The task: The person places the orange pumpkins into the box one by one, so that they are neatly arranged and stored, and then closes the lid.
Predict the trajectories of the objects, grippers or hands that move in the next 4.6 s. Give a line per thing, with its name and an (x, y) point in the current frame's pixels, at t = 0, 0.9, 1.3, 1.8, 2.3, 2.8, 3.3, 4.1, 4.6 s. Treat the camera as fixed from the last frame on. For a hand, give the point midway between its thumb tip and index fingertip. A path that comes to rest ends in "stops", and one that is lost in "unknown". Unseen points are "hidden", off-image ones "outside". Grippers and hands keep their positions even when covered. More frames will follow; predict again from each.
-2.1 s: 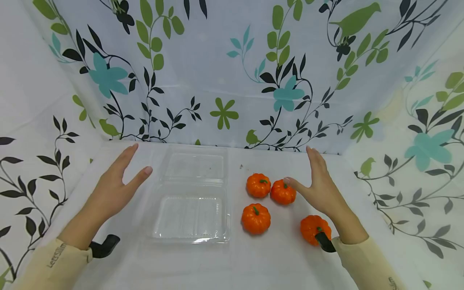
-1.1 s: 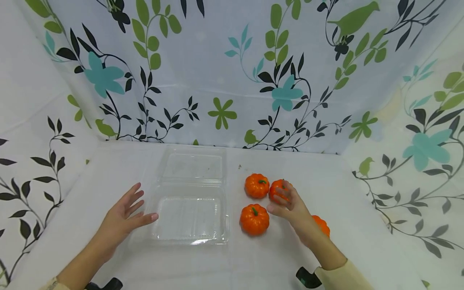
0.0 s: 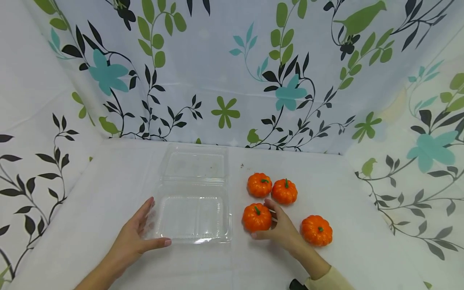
small orange pumpkin: (257, 218) (256, 214) (249, 203) (223, 194) (196, 195) (187, 201) (176, 206) stops
right hand: (254, 214) (252, 212) (246, 201) (220, 193) (198, 193) (187, 198) (175, 203) stops

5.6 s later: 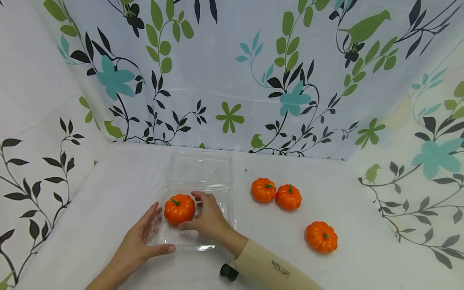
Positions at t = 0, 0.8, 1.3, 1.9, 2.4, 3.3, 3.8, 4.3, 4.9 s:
right hand: (181, 209) (182, 220) (184, 219) (225, 204) (276, 200) (328, 220) (325, 228) (319, 231) (315, 232)

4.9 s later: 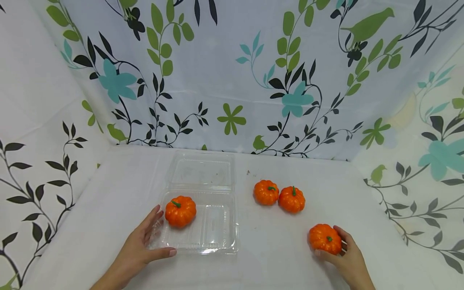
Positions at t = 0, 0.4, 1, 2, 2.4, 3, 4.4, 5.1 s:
small orange pumpkin: (325, 240) (318, 238) (300, 236) (257, 233) (238, 232) (225, 212) (215, 211) (213, 214)
right hand: (319, 235) (313, 233) (295, 232) (252, 230) (235, 227) (227, 210) (214, 210) (212, 213)

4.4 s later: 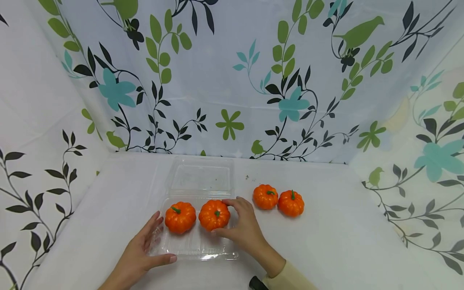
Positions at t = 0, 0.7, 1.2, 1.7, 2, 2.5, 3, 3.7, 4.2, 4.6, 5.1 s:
right hand: (213, 215) (211, 218) (213, 218) (213, 219) (214, 212) (236, 191) (248, 184) (259, 185) (258, 189) (256, 192) (252, 196)

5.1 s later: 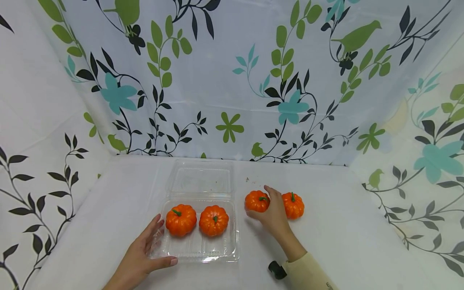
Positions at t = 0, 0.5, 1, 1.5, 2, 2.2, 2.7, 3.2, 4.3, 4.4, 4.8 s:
small orange pumpkin: (257, 203) (256, 203) (256, 203) (251, 198) (236, 201) (231, 205) (216, 218) (201, 229) (180, 243) stops
right hand: (252, 198) (252, 201) (253, 201) (249, 195) (238, 199) (232, 202) (218, 213) (202, 223) (182, 235) stops

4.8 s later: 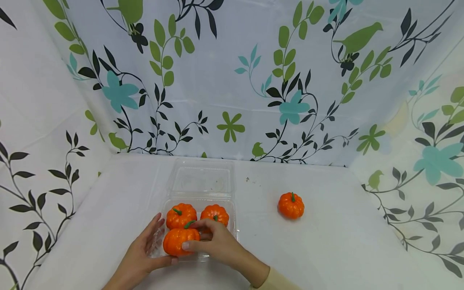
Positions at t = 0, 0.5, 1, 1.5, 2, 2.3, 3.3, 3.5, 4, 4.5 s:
right hand: (183, 234) (181, 236) (181, 236) (185, 235) (184, 233) (183, 232) (241, 198) (266, 186) (295, 180) (296, 190)

